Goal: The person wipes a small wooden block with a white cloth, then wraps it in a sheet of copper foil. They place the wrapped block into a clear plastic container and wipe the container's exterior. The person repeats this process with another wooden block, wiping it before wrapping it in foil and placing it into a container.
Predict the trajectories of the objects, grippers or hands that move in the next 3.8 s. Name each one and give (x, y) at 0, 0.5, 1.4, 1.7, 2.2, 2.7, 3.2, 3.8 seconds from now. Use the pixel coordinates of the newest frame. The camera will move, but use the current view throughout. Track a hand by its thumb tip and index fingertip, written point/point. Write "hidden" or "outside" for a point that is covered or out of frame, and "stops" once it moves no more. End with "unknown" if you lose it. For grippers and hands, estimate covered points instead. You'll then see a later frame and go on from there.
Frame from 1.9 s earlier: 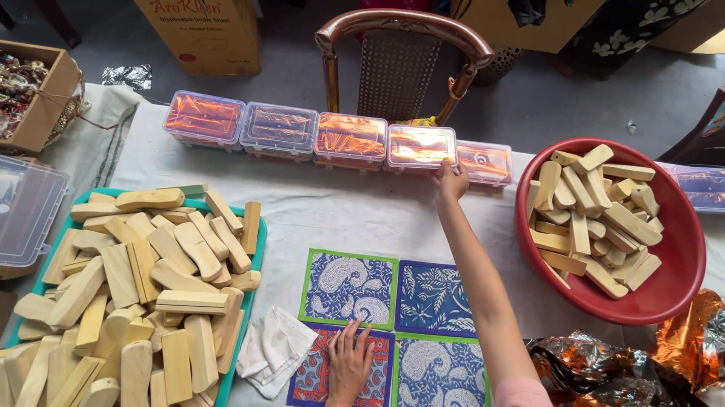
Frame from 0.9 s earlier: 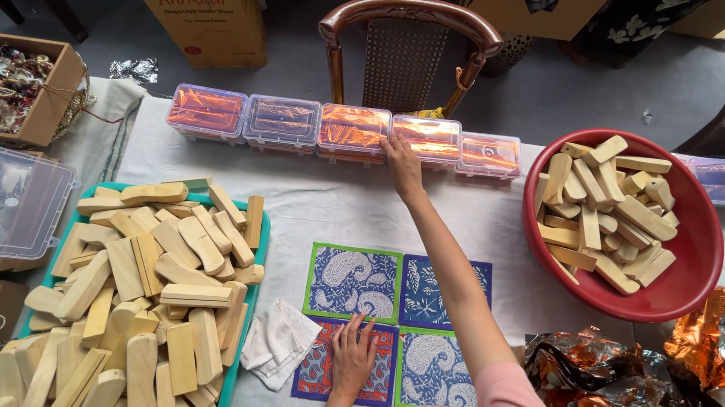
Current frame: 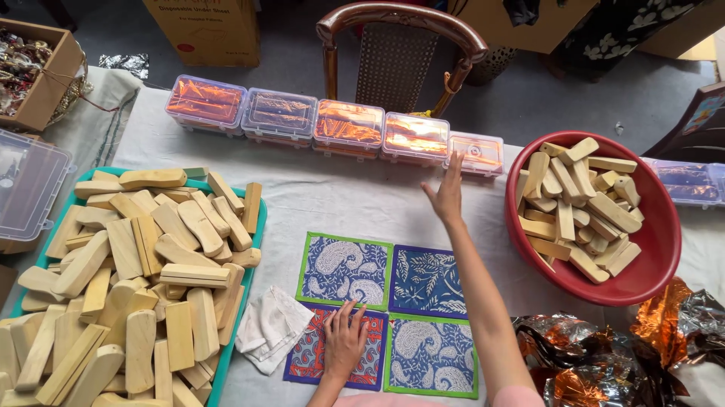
white cloth: (272, 328) (272, 328) (388, 359) (397, 374) (392, 348) (380, 342) (384, 359) (376, 340)
left hand: (368, 324)/(363, 305) (358, 327)/(348, 307) outside/(406, 396) (379, 370)/(372, 343) (377, 356)/(375, 342) (367, 342)/(370, 331) (378, 354)/(373, 338) (370, 331)/(366, 318)
right hand: (421, 183)/(456, 150) (368, 345)/(376, 319) (409, 352)/(407, 346) (403, 377)/(401, 353) (414, 355)/(414, 339) (408, 369)/(394, 355) (469, 352)/(463, 339) (595, 248)/(610, 236)

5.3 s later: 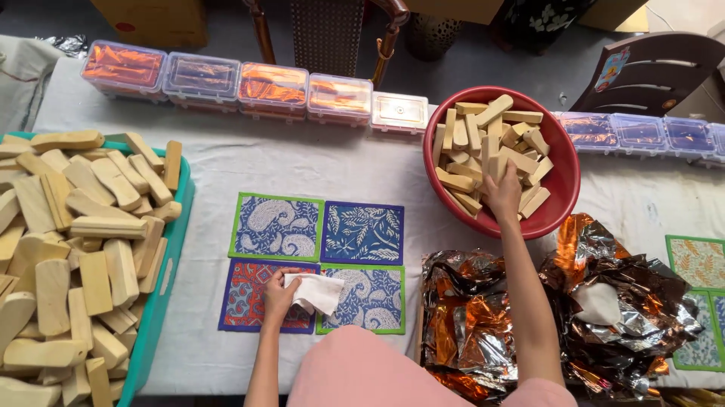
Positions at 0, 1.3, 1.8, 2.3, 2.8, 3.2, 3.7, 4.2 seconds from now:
white cloth: (316, 293) (272, 314) (313, 295) (315, 287) (336, 295) (373, 286) (346, 269) (329, 278)
small wooden block: hidden (303, 275) (303, 275) (303, 275) (303, 275) (318, 266) (343, 279) (332, 263)
left hand: (300, 278)/(299, 271) (264, 299)/(268, 286) (304, 303)/(301, 285) (296, 292)/(292, 289) (328, 317)/(327, 307) (303, 266)/(310, 250) (339, 305)/(333, 283) (323, 303)/(301, 278)
right hand: (486, 175)/(509, 158) (257, 342)/(265, 290) (310, 309)/(315, 295) (360, 286)/(376, 273) (374, 288)/(351, 276) (400, 289)/(386, 273) (363, 266)/(362, 251) (345, 265)/(334, 256)

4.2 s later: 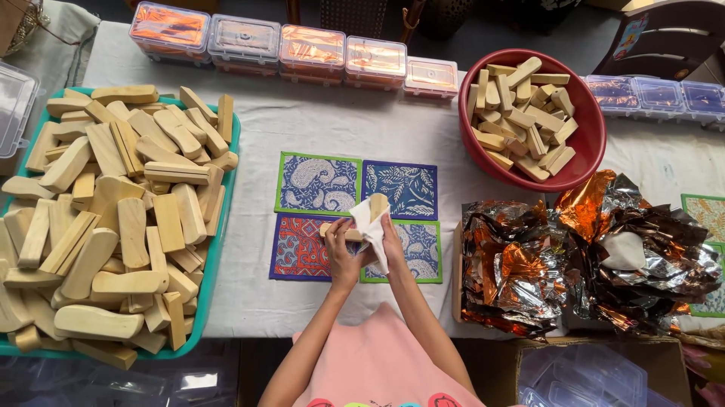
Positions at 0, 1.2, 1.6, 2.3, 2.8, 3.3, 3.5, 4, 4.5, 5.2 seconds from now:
white cloth: (372, 228) (360, 230) (378, 235) (365, 231) (360, 243) (377, 227) (394, 223) (365, 242) (392, 225) (379, 242)
small wooden block: (377, 211) (364, 212) (359, 227) (375, 225) (356, 218) (368, 233) (388, 253) (357, 221) (388, 246) (363, 233)
left hand: (371, 247)/(352, 221) (367, 242)/(340, 208) (355, 240)/(341, 209) (367, 257)/(359, 241) (358, 245)/(343, 222) (361, 241)/(352, 235) (382, 265)/(381, 255) (361, 245)/(333, 206) (385, 263)/(381, 240) (351, 234)/(355, 223)
right hand: (388, 214)/(374, 208) (372, 220)/(364, 213) (380, 224)/(374, 220) (382, 223)/(379, 216) (370, 227)/(365, 223) (395, 220)/(386, 214) (410, 217)/(400, 209) (371, 229)/(363, 228) (406, 220)/(393, 215) (385, 227)/(377, 228)

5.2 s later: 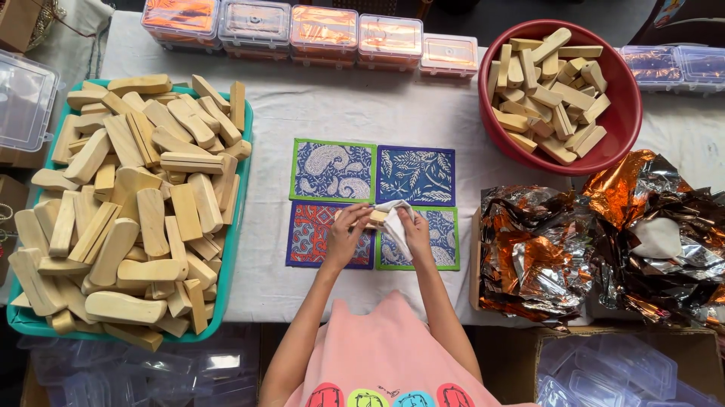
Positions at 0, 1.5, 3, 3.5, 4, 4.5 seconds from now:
white cloth: (395, 224) (435, 215) (394, 222) (385, 218) (389, 228) (405, 213)
small wooden block: (378, 216) (375, 198) stops
small wooden block: (351, 218) (363, 222) (378, 217) (391, 215) (370, 222) (405, 240)
left hand: (366, 217)/(370, 206) (363, 213)/(346, 189) (372, 219)/(356, 192) (400, 244)/(370, 202) (359, 214)/(363, 200) (406, 264)/(382, 217)
right hand: (401, 209)/(394, 210) (463, 210)/(447, 198) (391, 218)/(387, 214) (403, 210)/(391, 201) (389, 216)/(383, 216) (425, 208)/(406, 203)

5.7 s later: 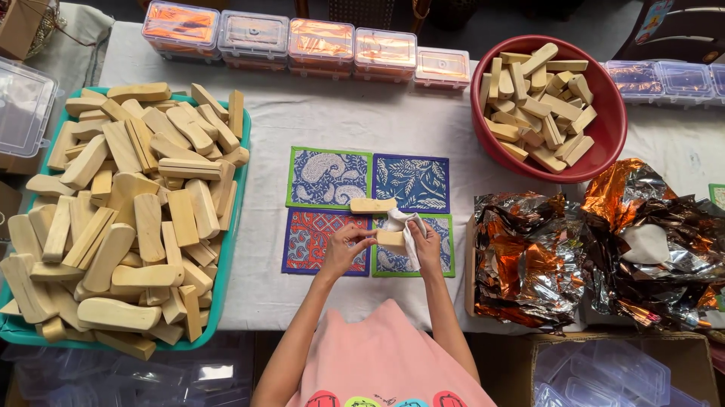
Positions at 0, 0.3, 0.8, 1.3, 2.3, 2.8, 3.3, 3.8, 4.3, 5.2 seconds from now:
white cloth: (409, 232) (398, 231) (380, 234) (413, 220) (262, 213) stops
small wooden block: (373, 206) (373, 206) (373, 206) (373, 206) (373, 206) (377, 206) (382, 198) (380, 220) (395, 229) (375, 217)
small wooden block: (390, 237) (396, 259) (382, 214) (381, 222) (381, 222) (392, 233) (409, 234) (406, 233) (403, 235) (374, 221)
left hand: (376, 243)/(375, 227) (385, 264)/(382, 260) (380, 245)/(367, 218) (373, 244)/(365, 228) (351, 237)/(344, 211) (364, 216)/(368, 196) (373, 211)/(374, 199) (362, 224)/(374, 227) (386, 239)/(389, 228) (358, 226)/(371, 212)
right hand: (411, 222)/(406, 221) (410, 221)/(404, 218) (390, 225)/(384, 217) (421, 221)/(426, 206) (378, 243)/(393, 218) (398, 233)/(406, 223) (432, 221)/(423, 218) (425, 220)/(420, 210) (423, 222)/(420, 209) (414, 222)/(407, 217)

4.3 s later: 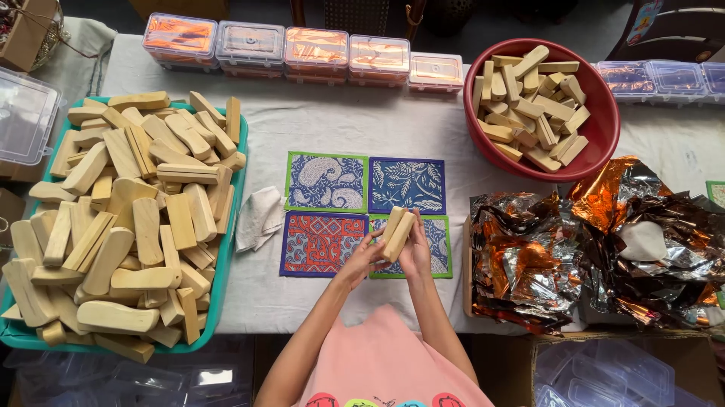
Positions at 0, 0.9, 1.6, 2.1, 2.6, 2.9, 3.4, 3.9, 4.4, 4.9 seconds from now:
small wooden block: (391, 230) (371, 219) (364, 218) (369, 221) stops
small wooden block: (400, 236) (371, 223) (364, 223) (369, 227) stops
left hand: (383, 240)/(385, 229) (356, 228)/(368, 215) (349, 230)/(354, 208) (354, 232)/(357, 207) (351, 232)/(357, 208) (349, 232)/(356, 209) (348, 231)/(356, 208) (357, 239)/(348, 202) (359, 239)/(339, 218) (356, 238)/(341, 219)
right hand: (419, 222)/(415, 209) (410, 223)/(403, 219) (383, 230)/(376, 211) (388, 232)/(380, 214) (386, 234)/(381, 215) (387, 235)/(383, 215) (389, 233)/(382, 213) (382, 242)/(388, 202) (481, 254)/(496, 240) (535, 287)/(548, 286)

